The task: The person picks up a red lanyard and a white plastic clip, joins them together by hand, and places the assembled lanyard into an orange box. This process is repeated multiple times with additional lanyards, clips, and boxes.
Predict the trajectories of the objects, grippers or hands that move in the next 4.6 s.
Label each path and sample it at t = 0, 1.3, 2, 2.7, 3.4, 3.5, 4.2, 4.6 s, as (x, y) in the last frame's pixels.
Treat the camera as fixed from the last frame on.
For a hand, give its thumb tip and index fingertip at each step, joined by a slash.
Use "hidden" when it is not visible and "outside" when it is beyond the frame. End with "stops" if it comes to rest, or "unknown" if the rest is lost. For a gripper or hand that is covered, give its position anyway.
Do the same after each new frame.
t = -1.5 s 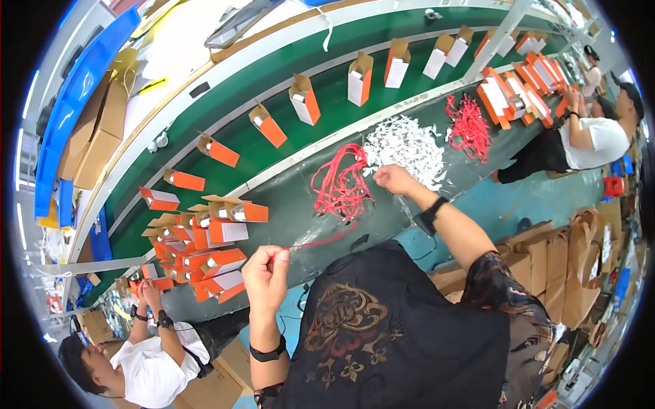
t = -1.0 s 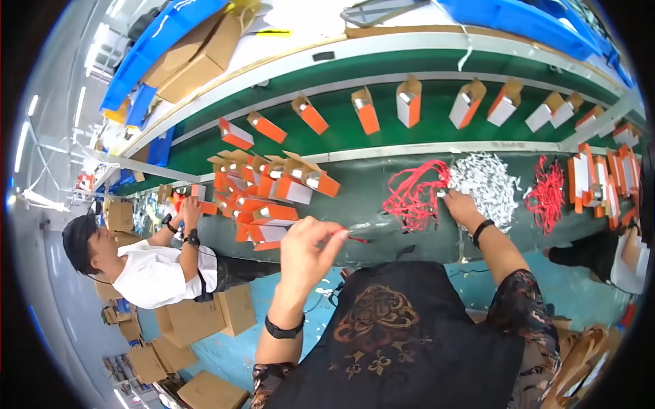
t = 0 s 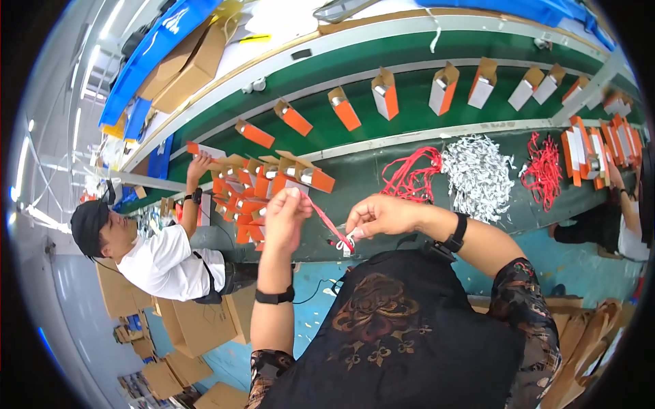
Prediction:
red lanyard: (327, 221) (337, 191) (288, 178) hidden hidden hidden hidden hidden
white plastic clip: (347, 242) (321, 188) (281, 179) hidden hidden hidden hidden hidden
left hand: (298, 193)/(305, 200) (340, 216)/(338, 216) (284, 178)/(284, 168) (254, 109)/(259, 107) (215, 143)/(231, 137) (218, 156)/(233, 149) (359, 224)/(356, 207) (375, 201)/(378, 195)
right hand: (354, 237)/(349, 234) (341, 192)/(336, 189) (313, 197)/(295, 189) (408, 206)/(406, 194) (397, 202)/(396, 195) (393, 202)/(392, 195) (379, 188)/(381, 191) (384, 202)/(393, 204)

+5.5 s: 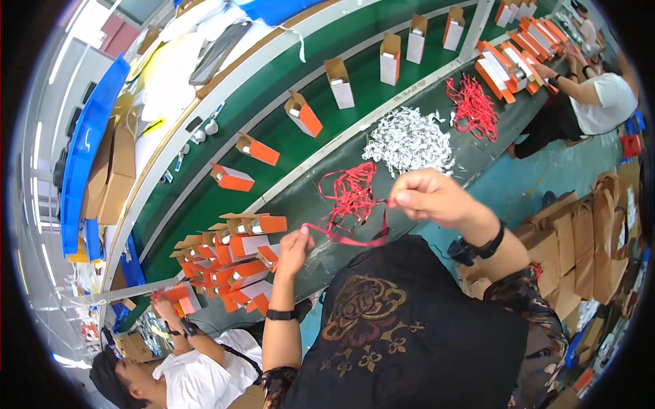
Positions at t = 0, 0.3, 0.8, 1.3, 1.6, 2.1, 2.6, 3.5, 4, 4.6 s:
red lanyard: (353, 241) (337, 224) (338, 222) (338, 220) (344, 220) (340, 228) (319, 222) (330, 239) (294, 221) (184, 202)
white plastic clip: hidden hidden hidden hidden hidden (343, 192) (333, 227) (323, 256) (284, 229) (180, 210)
left hand: (307, 229)/(314, 242) (334, 236)/(348, 244) (343, 219)/(358, 220) (337, 227)/(345, 233) (343, 232)/(348, 237) (332, 241)/(331, 251) (311, 214)/(315, 225) (315, 225)/(314, 221) (286, 222)/(298, 219) (182, 203)/(182, 204)
right hand: (397, 193)/(391, 205) (363, 215)/(353, 211) (350, 231)/(348, 221) (404, 188)/(410, 183) (400, 186)/(406, 181) (352, 191)/(345, 189) (332, 230)/(332, 231) (339, 254)/(339, 251) (313, 234)/(301, 230) (349, 193)/(339, 188)

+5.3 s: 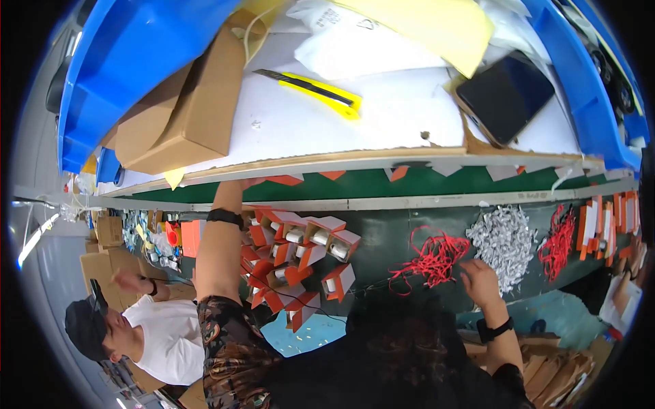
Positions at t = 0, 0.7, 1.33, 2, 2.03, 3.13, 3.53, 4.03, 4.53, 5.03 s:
red lanyard: hidden hidden (453, 321) (447, 338) (447, 337) (435, 335) (445, 316) (415, 329) (384, 300) hidden
white plastic clip: hidden hidden hidden (473, 262) (472, 260) (434, 341) (468, 291) (421, 295) (377, 295) (247, 170)
left hand: (255, 152)/(258, 154) (378, 337)/(380, 319) (429, 322)/(431, 297) (443, 334)/(441, 333) (441, 336)/(440, 334) (421, 294)/(431, 298) (429, 317)/(432, 322) (414, 329)/(411, 322) (375, 297)/(385, 286) (239, 163)/(230, 156)
right hand: (465, 276)/(463, 265) (437, 269)/(446, 261) (461, 316)/(459, 311) (470, 267)/(475, 257) (468, 265)/(474, 255) (453, 342)/(451, 339) (474, 304)/(475, 305) (429, 323)/(425, 326) (394, 320)/(389, 317) (419, 279)/(413, 269)

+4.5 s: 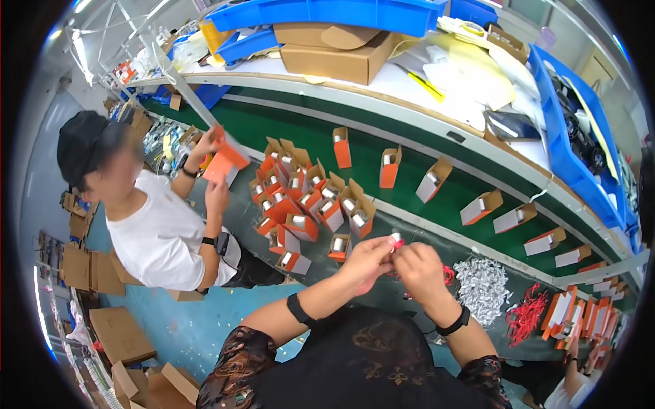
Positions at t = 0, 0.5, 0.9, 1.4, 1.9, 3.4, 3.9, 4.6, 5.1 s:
white plastic clip: (395, 238) (326, 127) hidden hidden hidden hidden hidden hidden hidden
red lanyard: hidden hidden hidden hidden hidden (428, 294) (448, 313) (442, 270) (468, 282)
white plastic clip: hidden hidden hidden hidden hidden hidden (480, 271) (433, 291) (494, 251)
left hand: (392, 240)/(400, 239) (325, 119)/(320, 112) (317, 117)/(320, 116) (310, 182)/(319, 186) (345, 278)/(349, 283) (403, 307)/(420, 298) (413, 320)/(434, 312) (426, 268)/(447, 263) (442, 305)/(445, 310)
right hand: (399, 265)/(398, 258) (418, 261)/(418, 247) (439, 284)/(440, 274) (420, 291)/(422, 287) (411, 274)/(414, 274) (459, 272)/(464, 266) (480, 279)/(482, 273) (431, 298)/(434, 289) (500, 267)/(501, 266)

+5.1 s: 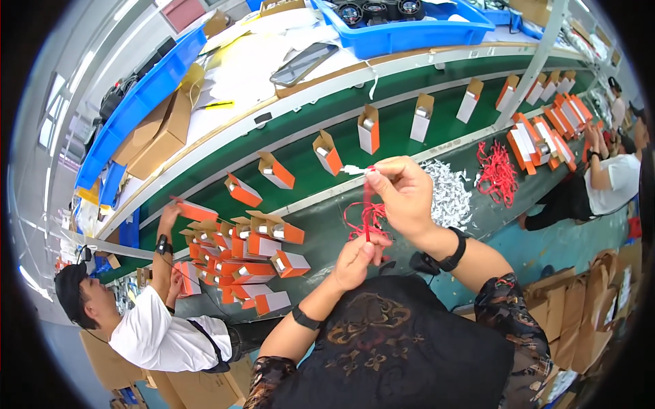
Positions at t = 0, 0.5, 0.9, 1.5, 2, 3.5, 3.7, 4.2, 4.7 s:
red lanyard: (367, 210) (356, 198) (341, 223) (352, 243) (343, 243) hidden hidden hidden hidden
white plastic clip: (353, 170) (365, 170) (353, 230) (339, 238) hidden hidden hidden hidden hidden
left hand: (370, 244)/(385, 243) (344, 238)/(343, 238) (345, 235)/(335, 241) (343, 226)/(346, 228) (339, 241)/(340, 237) (187, 192)/(194, 191) (175, 215)/(184, 207) (314, 281)/(318, 277) (370, 240)/(358, 202)
right hand: (372, 176)/(374, 174) (382, 174)/(383, 173) (351, 241)/(350, 230) (353, 235)/(356, 232) (357, 247)/(356, 245) (394, 216)/(386, 205) (399, 227)/(399, 220) (367, 209)/(372, 204) (332, 223)/(331, 219)

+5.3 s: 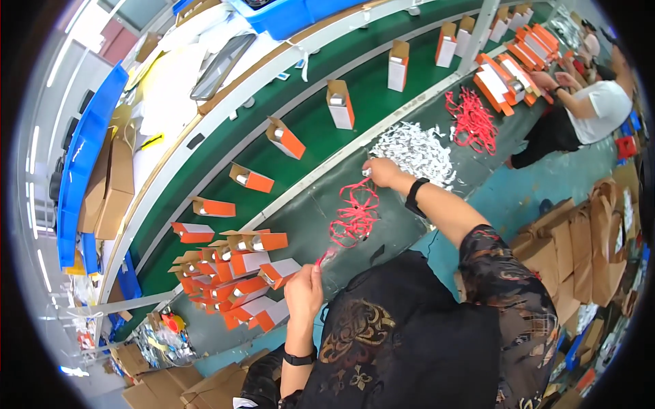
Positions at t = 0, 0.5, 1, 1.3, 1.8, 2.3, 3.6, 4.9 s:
red lanyard: (327, 254) (322, 254) (341, 250) (324, 250) (337, 274) (320, 241) (222, 265) hidden
white plastic clip: (366, 172) (367, 171) (323, 210) (329, 246) (320, 266) (303, 219) (210, 262) hidden
left hand: (316, 269)/(317, 273) (308, 279)/(309, 276) (330, 264)/(330, 255) (314, 259)/(313, 256) (311, 242)/(312, 239) (330, 247)/(335, 250) (209, 264)/(205, 252) (163, 230)/(165, 221)
right hand: (367, 175)/(360, 171) (371, 169)/(371, 165) (328, 214)/(329, 216) (328, 260)/(326, 247) (328, 268)/(316, 253) (317, 229)/(305, 224) (227, 254)/(228, 256) (312, 212)/(303, 203)

